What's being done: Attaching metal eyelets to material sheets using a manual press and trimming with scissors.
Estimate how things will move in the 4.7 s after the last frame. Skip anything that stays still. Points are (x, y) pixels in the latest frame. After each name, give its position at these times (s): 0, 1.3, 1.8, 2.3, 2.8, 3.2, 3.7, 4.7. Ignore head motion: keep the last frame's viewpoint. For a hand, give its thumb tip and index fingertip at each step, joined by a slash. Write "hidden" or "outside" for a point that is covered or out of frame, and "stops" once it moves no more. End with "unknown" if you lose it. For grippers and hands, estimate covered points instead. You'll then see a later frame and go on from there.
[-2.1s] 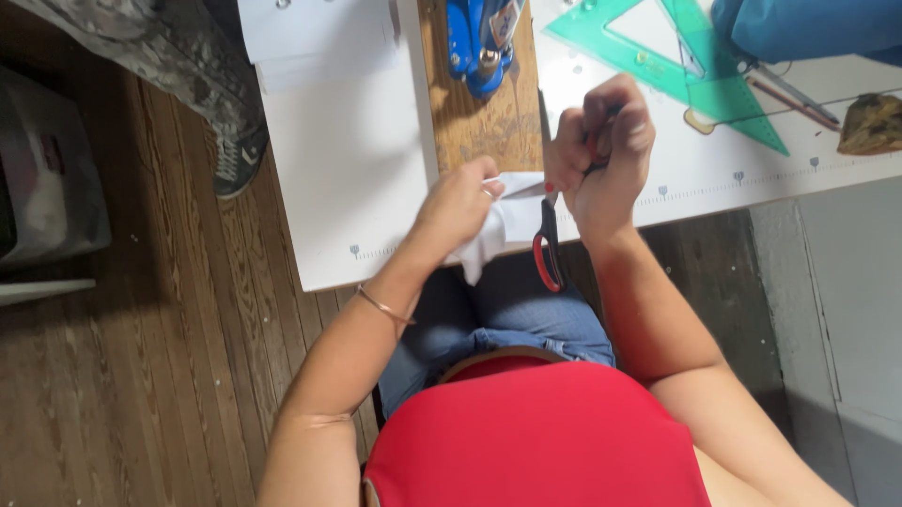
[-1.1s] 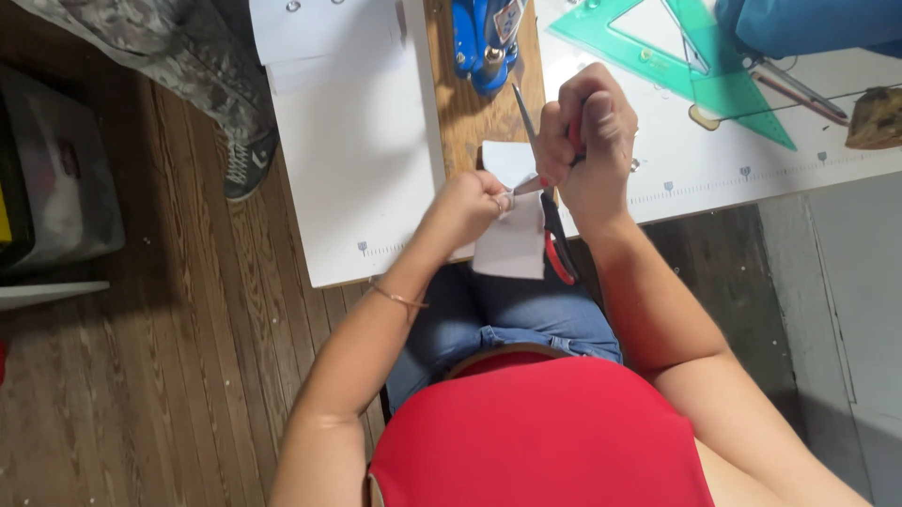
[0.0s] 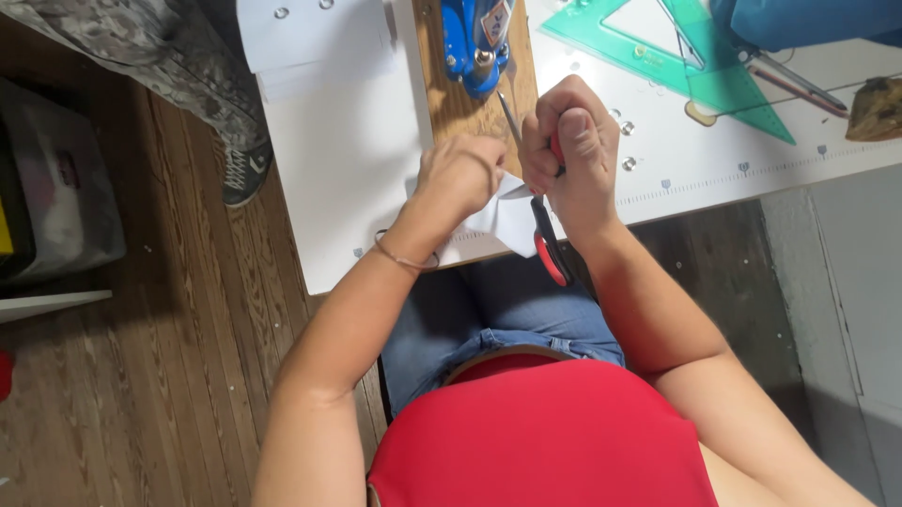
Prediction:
red and black scissors: (534, 187) (517, 192) (529, 186) (540, 178) (544, 172) (582, 166) (692, 105) (696, 40)
left hand: (487, 171)/(492, 178) (507, 171)/(506, 169) (505, 212)/(480, 212) (499, 206)/(486, 219) (500, 206)/(479, 218) (493, 211)/(487, 220) (489, 204)/(485, 205) (482, 186)/(491, 198)
right hand: (577, 117)/(551, 137) (542, 136)/(527, 151) (574, 115)/(554, 137) (587, 110)/(563, 131) (590, 107)/(563, 129) (678, 89)/(661, 87) (778, 79)/(758, 102) (699, 104)/(718, 81)

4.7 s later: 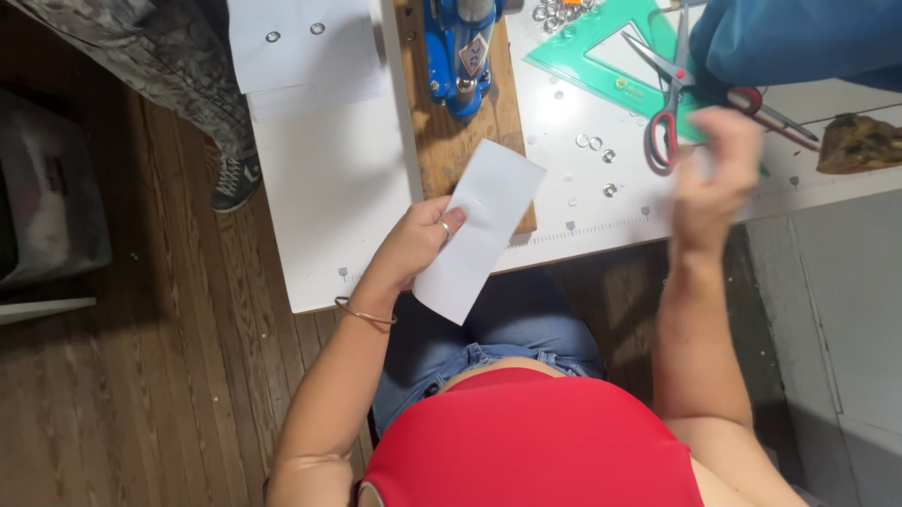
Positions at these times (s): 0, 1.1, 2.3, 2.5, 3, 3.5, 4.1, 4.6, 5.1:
white sheet of material: (479, 230) (389, 146) (417, 68) (421, 71) (422, 75) (426, 77) (428, 79) stops
left hand: (466, 212)/(474, 223) (393, 199)/(374, 170) (464, 95)/(453, 83) (468, 94)/(459, 88) (464, 93)/(459, 84) (463, 98)/(464, 80) (460, 98)/(460, 91) (462, 98)/(459, 85) (464, 97)/(465, 82)
right hand: (674, 139)/(691, 117) (463, 144)/(467, 151) (470, 75)/(465, 80) (479, 75)/(469, 76) (480, 77)/(470, 80) (482, 77)/(470, 81) (482, 74)/(472, 83) (476, 72)/(471, 94) (481, 75)/(471, 86)

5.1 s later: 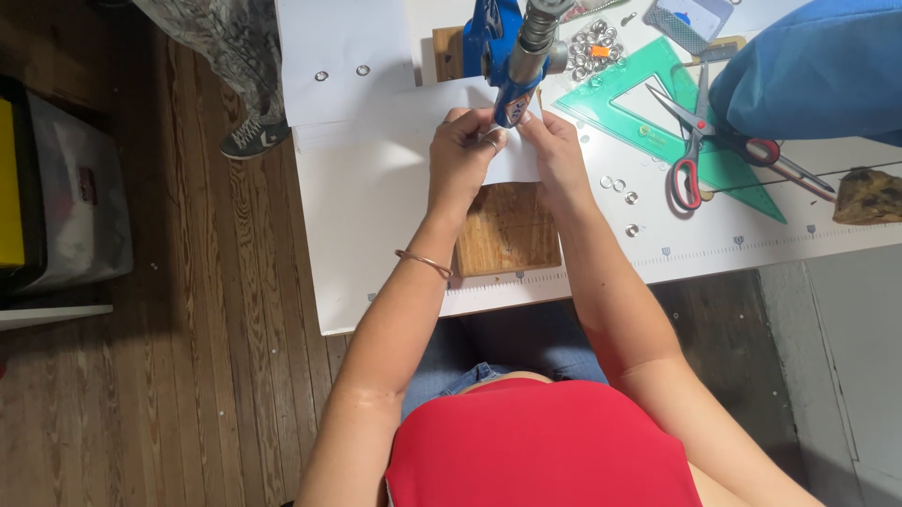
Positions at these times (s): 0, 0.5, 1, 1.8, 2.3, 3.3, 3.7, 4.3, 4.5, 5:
metal lever of the blue eyelet press: hidden hidden outside outside (635, 5) (643, 96) (670, 99) (647, 134) (640, 144) (630, 102)
left hand: (503, 133)/(504, 120) (501, 135)/(503, 120) (499, 135)/(500, 122) (501, 118)/(500, 105) (497, 132)/(508, 114) (505, 131)/(509, 110) (521, 127)/(506, 108) (518, 127)/(503, 120) (510, 131)/(495, 121) (508, 130)/(493, 117)
right hand: (520, 114)/(509, 123) (540, 106)/(528, 117) outside unknown

